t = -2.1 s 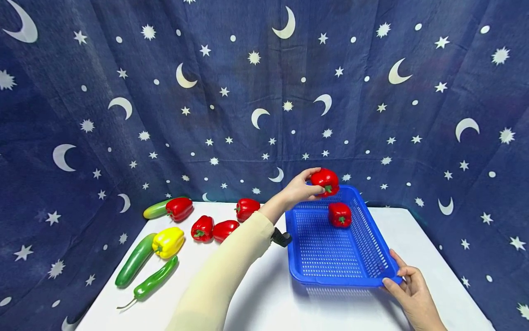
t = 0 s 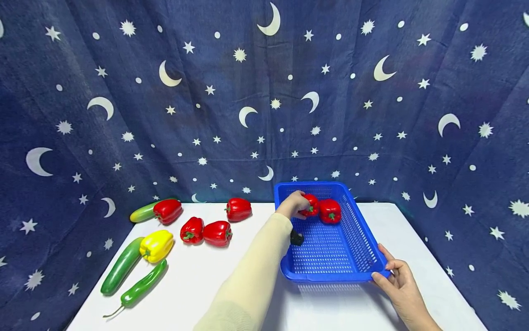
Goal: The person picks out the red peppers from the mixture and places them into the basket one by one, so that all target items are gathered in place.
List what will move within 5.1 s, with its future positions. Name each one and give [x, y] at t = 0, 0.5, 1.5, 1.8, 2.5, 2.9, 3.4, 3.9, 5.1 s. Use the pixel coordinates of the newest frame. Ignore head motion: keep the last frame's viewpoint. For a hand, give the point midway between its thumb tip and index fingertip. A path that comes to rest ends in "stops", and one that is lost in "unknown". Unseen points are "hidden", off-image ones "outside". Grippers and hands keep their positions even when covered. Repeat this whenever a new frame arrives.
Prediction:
left hand: [309, 203] [310, 206] [311, 202] [311, 195] [308, 182] [300, 181] [290, 183] [277, 189] [219, 206]

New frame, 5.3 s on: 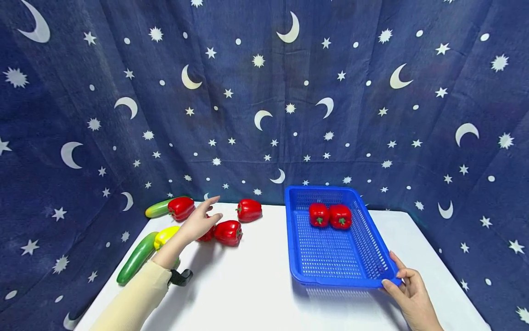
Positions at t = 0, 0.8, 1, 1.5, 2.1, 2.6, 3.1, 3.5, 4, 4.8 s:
left hand: [221, 207] [207, 218] [208, 221] [209, 226] [208, 227] [208, 225] [206, 225] [206, 226] stops

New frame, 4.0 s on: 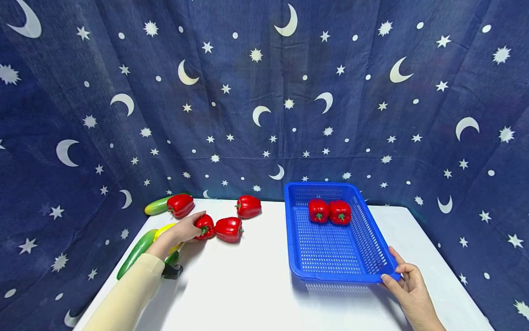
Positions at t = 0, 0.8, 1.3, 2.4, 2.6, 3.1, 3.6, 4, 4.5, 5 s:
red bell pepper: [203, 227] [204, 227] [200, 220] [215, 209] [220, 208] [239, 207] [259, 212] [277, 215] [296, 218] [313, 221]
left hand: [203, 226] [202, 225] [200, 218] [214, 206] [220, 204] [238, 204] [258, 209] [275, 212] [296, 214] [314, 218]

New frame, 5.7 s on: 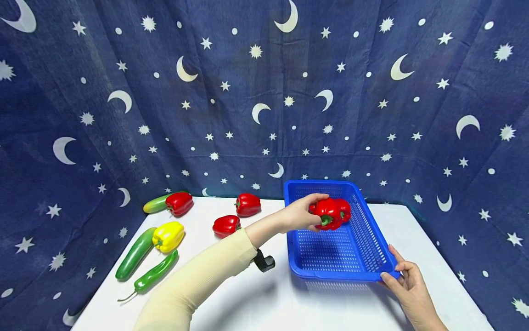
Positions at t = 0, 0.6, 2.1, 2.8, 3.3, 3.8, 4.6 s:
red bell pepper: [327, 214] [336, 205] [350, 214] [346, 221] [351, 229] stops
left hand: [329, 211] [338, 202] [352, 213] [348, 219] [353, 229] [350, 230] [346, 230]

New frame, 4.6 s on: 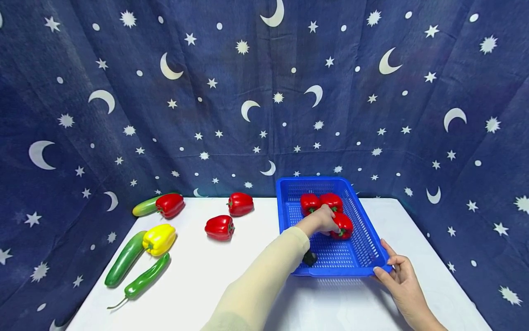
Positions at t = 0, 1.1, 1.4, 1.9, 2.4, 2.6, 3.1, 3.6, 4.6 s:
left hand: [339, 226] [346, 216] [347, 206] [334, 202] [315, 197] [305, 195] [281, 200] [250, 209] [218, 226]

